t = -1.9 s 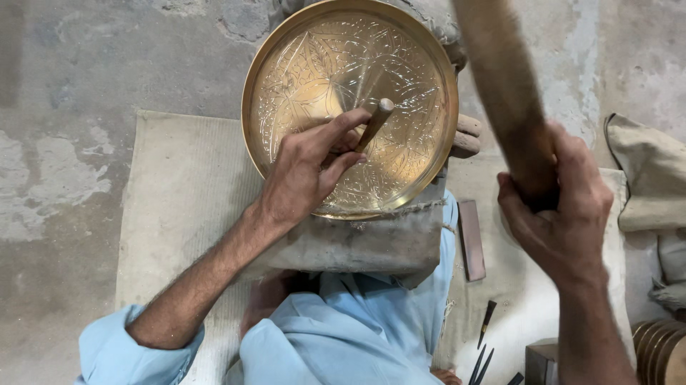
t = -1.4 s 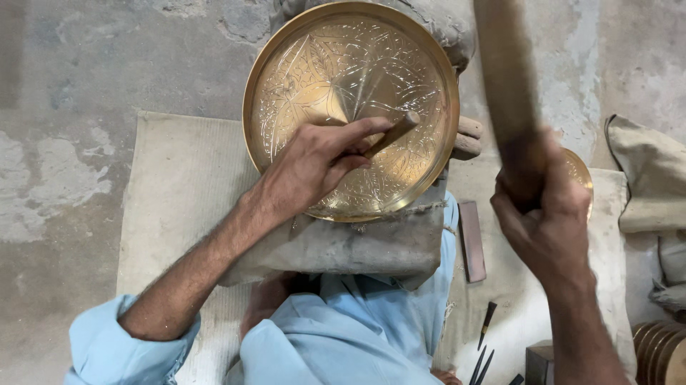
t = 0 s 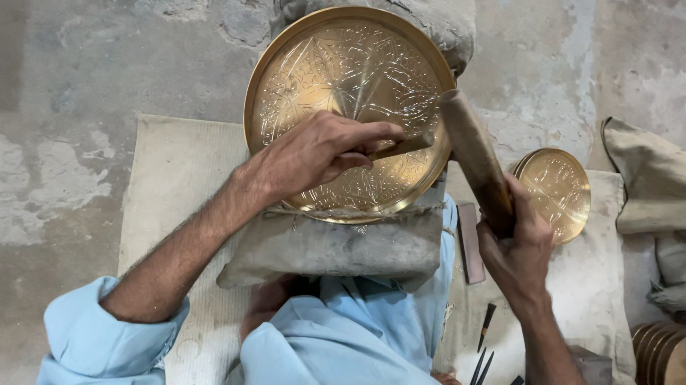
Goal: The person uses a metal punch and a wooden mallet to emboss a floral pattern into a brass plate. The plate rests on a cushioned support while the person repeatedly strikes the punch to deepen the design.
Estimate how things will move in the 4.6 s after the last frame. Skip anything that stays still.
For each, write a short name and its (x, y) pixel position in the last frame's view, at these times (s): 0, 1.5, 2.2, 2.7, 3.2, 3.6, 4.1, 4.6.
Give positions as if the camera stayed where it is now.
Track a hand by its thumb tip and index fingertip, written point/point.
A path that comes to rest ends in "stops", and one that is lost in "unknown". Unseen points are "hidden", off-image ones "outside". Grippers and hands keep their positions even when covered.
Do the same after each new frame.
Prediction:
metal punch: (399, 148) (409, 162) (397, 145) (368, 127) (331, 130) (334, 129) (358, 126) (356, 127)
wooden mallet stick: (479, 163) (473, 171) (472, 154) (512, 95) (424, 61) (416, 96) (463, 97) (438, 105)
left hand: (371, 168)/(406, 129) (374, 165)/(413, 146) (367, 166)/(395, 129) (354, 159)/(362, 115) (345, 150)/(331, 123) (345, 157)/(333, 120) (350, 158)/(353, 118) (351, 158)/(351, 115)
right hand: (485, 221)/(505, 174) (484, 218)/(503, 180) (499, 201)/(503, 150) (496, 161)/(517, 108) (499, 107)/(466, 39) (508, 122)/(452, 52) (504, 156)/(508, 82) (511, 152)/(495, 91)

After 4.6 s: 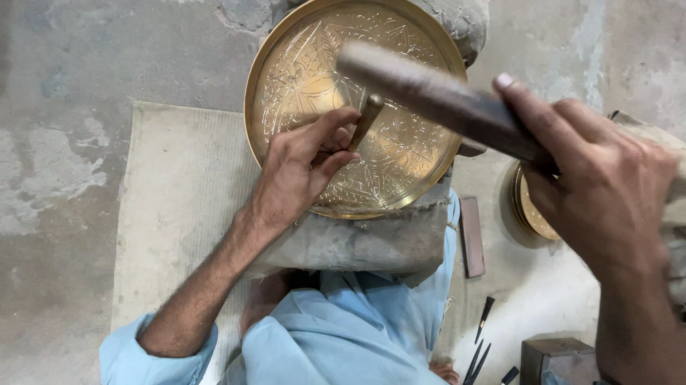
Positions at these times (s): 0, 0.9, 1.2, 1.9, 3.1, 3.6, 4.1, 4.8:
metal punch: (363, 125) (405, 165) (408, 175) (405, 182) (396, 184) (396, 179) (396, 170) (389, 148)
wooden mallet stick: (450, 105) (465, 170) (483, 183) (480, 195) (496, 217) (503, 212) (516, 191) (463, 172)
left hand: (358, 157)/(359, 113) (370, 173)/(406, 151) (367, 159)/(415, 156) (373, 166)/(414, 166) (358, 168)/(410, 164) (359, 166)/(397, 161) (364, 179)/(406, 153) (355, 167)/(390, 132)
right hand: (524, 155)/(512, 92) (484, 215)/(501, 185) (471, 219)/(498, 198) (468, 221)/(496, 205) (462, 223)/(483, 210) (463, 220)/(485, 212) (479, 214)/(506, 206) (481, 218)/(493, 182)

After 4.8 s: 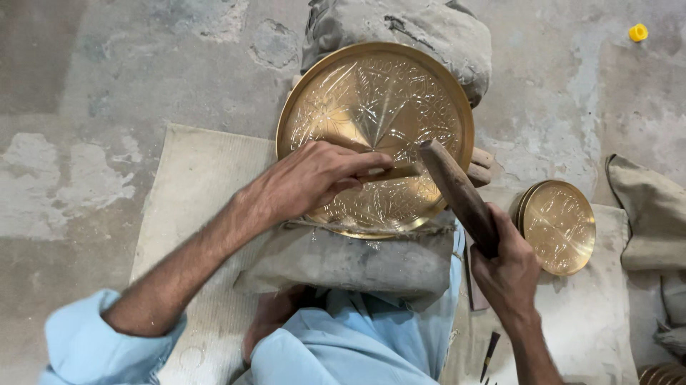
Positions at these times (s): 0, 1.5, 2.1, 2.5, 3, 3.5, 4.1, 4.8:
metal punch: (390, 172) (319, 117) (316, 120) (314, 127) (315, 127) (327, 123) (350, 119) (386, 147)
wooden mallet stick: (461, 198) (443, 88) (367, 55) (376, 83) (379, 83) (400, 88) (446, 85) (465, 150)
left hand: (358, 189)/(391, 158) (335, 144)/(313, 105) (332, 143)/(308, 106) (327, 142)/(307, 119) (335, 144)/(307, 118) (342, 147)/(322, 112) (350, 152)/(347, 110) (351, 168)/(388, 128)
right hand: (479, 243)/(489, 209) (486, 159)/(502, 94) (461, 93)/(416, 12) (460, 80)/(391, 34) (455, 87)/(402, 35) (479, 101)/(430, 43) (510, 139)/(505, 63) (503, 197)/(508, 150)

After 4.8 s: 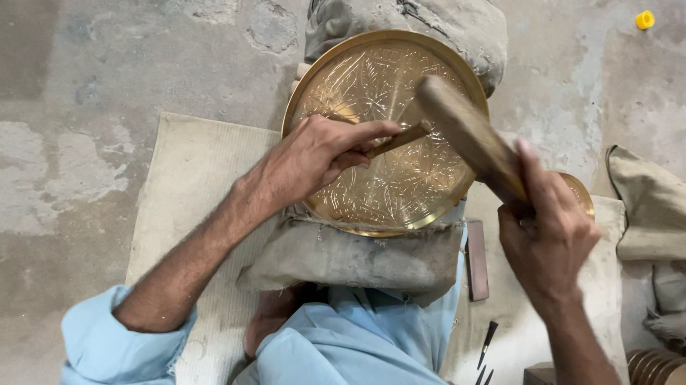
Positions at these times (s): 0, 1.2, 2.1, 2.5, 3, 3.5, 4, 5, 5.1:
metal punch: (398, 140) (411, 159) (406, 159) (388, 132) (344, 116) (328, 114) (324, 117) (325, 114) (330, 116)
wooden mallet stick: (477, 144) (491, 201) (476, 178) (536, 127) (516, 60) (443, 70) (413, 66) (418, 52) (413, 71)
left hand: (358, 161)/(402, 120) (375, 167)/(420, 144) (371, 157)/(410, 142) (361, 151)/(383, 115) (347, 146)/(339, 105) (344, 141)/(324, 106) (341, 140)/(321, 106) (344, 141)/(321, 105) (347, 141)/(329, 107)
right hand: (513, 194)/(523, 147) (490, 234)/(517, 201) (488, 228)/(505, 194) (503, 189)/(541, 143) (510, 121)/(540, 28) (523, 119)/(493, 40) (523, 91)/(473, 26) (519, 97)/(469, 14) (520, 101)/(469, 17)

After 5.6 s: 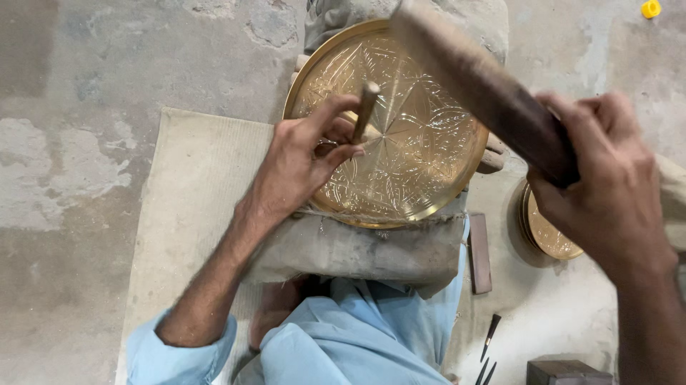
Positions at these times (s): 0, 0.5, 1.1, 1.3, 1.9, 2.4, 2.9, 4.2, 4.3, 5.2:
metal punch: (363, 114) (391, 129) (366, 114) (349, 115) (348, 118) (350, 113) (358, 114) (391, 132) (397, 134) (410, 176)
wooden mallet stick: (488, 96) (480, 126) (515, 80) (457, 76) (436, 99) (477, 80) (450, 88) (466, 111) (571, 103) (513, 216)
left hand: (361, 145)/(365, 108) (366, 156)/(393, 114) (357, 140)/(363, 103) (356, 144)/(347, 104) (351, 143)/(346, 106) (359, 143)/(347, 98) (360, 142)/(355, 99) (368, 160)/(388, 114) (370, 160)/(395, 120) (376, 162)/(416, 156)
right hand: (535, 159)/(543, 93) (520, 190)/(531, 128) (538, 147)/(558, 72) (535, 135)/(524, 59) (526, 139)/(486, 71) (524, 141)/(528, 60) (545, 127)/(516, 50) (542, 166)/(536, 110) (524, 168)/(550, 131) (494, 218)/(529, 202)

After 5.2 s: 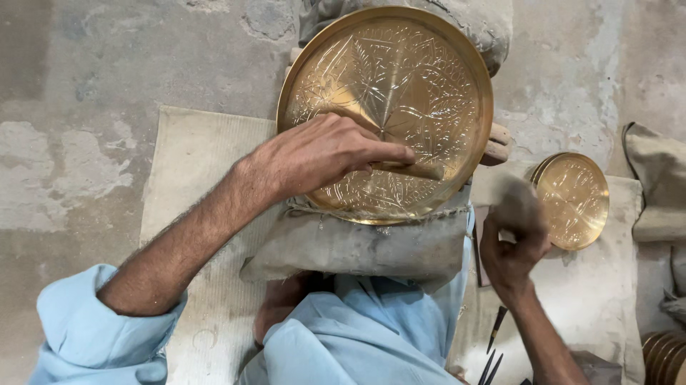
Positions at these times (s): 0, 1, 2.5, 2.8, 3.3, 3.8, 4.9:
metal punch: (407, 169) (382, 128) (331, 122) (334, 121) (336, 125) (348, 125) (332, 67)
wooden mallet stick: (517, 209) (540, 99) (430, 46) (408, 85) (403, 97) (423, 95) (570, 128)
left hand: (372, 156)/(413, 149) (363, 158)/(382, 111) (347, 151)/(326, 113) (349, 150)/(334, 117) (349, 151)/(333, 116) (358, 157)/(345, 116) (340, 107)/(333, 51)
right hand: (497, 211)/(532, 193) (531, 174)/(564, 120) (511, 113)/(471, 22) (498, 116)/(447, 41) (500, 113)/(451, 45) (516, 126)/(476, 53) (486, 198)/(504, 190)

